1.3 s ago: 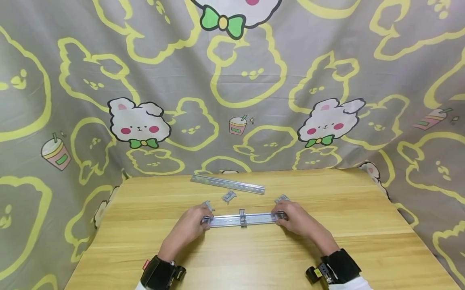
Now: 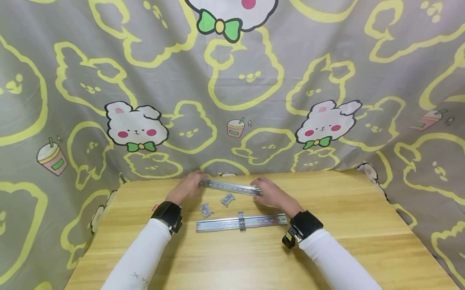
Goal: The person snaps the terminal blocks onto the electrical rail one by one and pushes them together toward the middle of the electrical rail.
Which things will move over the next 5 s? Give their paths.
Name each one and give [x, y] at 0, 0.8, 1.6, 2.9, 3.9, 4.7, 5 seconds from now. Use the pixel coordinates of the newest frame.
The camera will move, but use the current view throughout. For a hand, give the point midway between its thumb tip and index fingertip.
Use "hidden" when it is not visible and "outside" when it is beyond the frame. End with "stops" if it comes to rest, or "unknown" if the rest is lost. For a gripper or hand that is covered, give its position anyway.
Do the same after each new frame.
slotted silver metal rail: [228, 187] [230, 187] [237, 196] [245, 248] stops
left hand: [204, 183] [204, 186] [204, 196] [212, 257] [207, 256] stops
right hand: [253, 192] [254, 192] [267, 199] [281, 248] [280, 217] [279, 205] [283, 202]

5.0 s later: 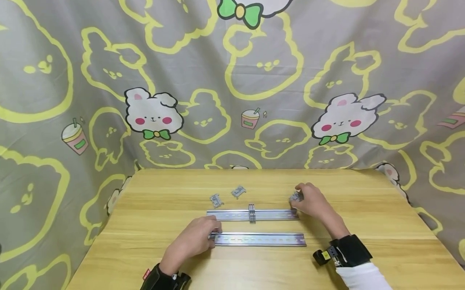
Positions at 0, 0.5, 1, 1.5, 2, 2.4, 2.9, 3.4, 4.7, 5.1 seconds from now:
small gray terminal block: [296, 197] [309, 207] [312, 218] [311, 232] [309, 236] [307, 236] [306, 236] [294, 236] [260, 237] [254, 237]
right hand: [296, 197] [307, 208] [313, 219] [312, 236] [310, 240] [309, 241] [308, 241] [296, 240] [260, 238] [254, 239]

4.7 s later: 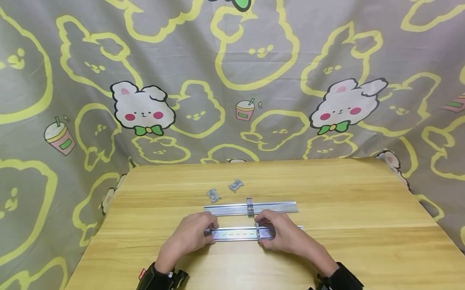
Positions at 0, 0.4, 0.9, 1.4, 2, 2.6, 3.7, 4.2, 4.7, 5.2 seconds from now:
small gray terminal block: [236, 185] [236, 185] [236, 185] [236, 185] [233, 185] [231, 187] [257, 181] [277, 200] [296, 219] [305, 227]
right hand: [258, 234] [252, 235] [252, 234] [244, 199] [232, 184] [234, 188] [255, 181] [275, 200] [295, 218] [304, 228]

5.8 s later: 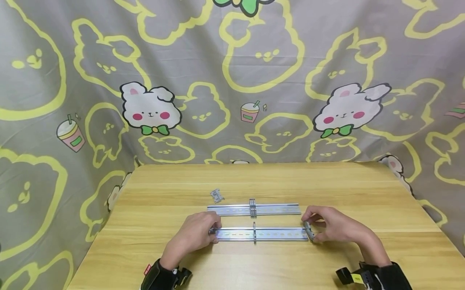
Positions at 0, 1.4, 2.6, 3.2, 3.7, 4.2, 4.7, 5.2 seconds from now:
small gray terminal block: [310, 231] [297, 232] [273, 233] [261, 232] stops
right hand: [310, 235] [297, 237] [273, 236] [261, 235] [258, 235] [258, 229] [231, 202] [216, 197]

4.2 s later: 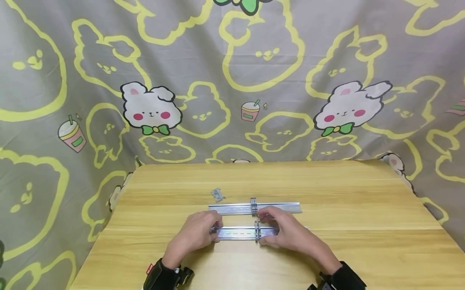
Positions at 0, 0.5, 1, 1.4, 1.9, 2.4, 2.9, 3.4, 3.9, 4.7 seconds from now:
small gray terminal block: [217, 194] [217, 194] [217, 194] [219, 194] [222, 193] [225, 193] [253, 197] [287, 217] [302, 223] [312, 229]
right hand: [259, 228] [232, 201] [217, 196] [217, 199] [219, 198] [224, 196] [251, 200] [285, 216] [302, 222] [315, 232]

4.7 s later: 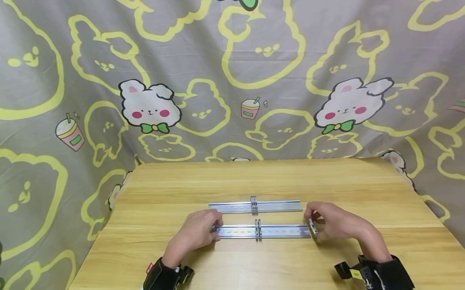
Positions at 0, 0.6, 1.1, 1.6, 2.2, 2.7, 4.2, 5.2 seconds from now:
small gray terminal block: [312, 228] [310, 228] [311, 230] [300, 231] [283, 230] [271, 229] [261, 230] [261, 230]
right hand: [316, 230] [314, 230] [315, 234] [304, 235] [283, 234] [270, 233] [261, 231] [260, 232]

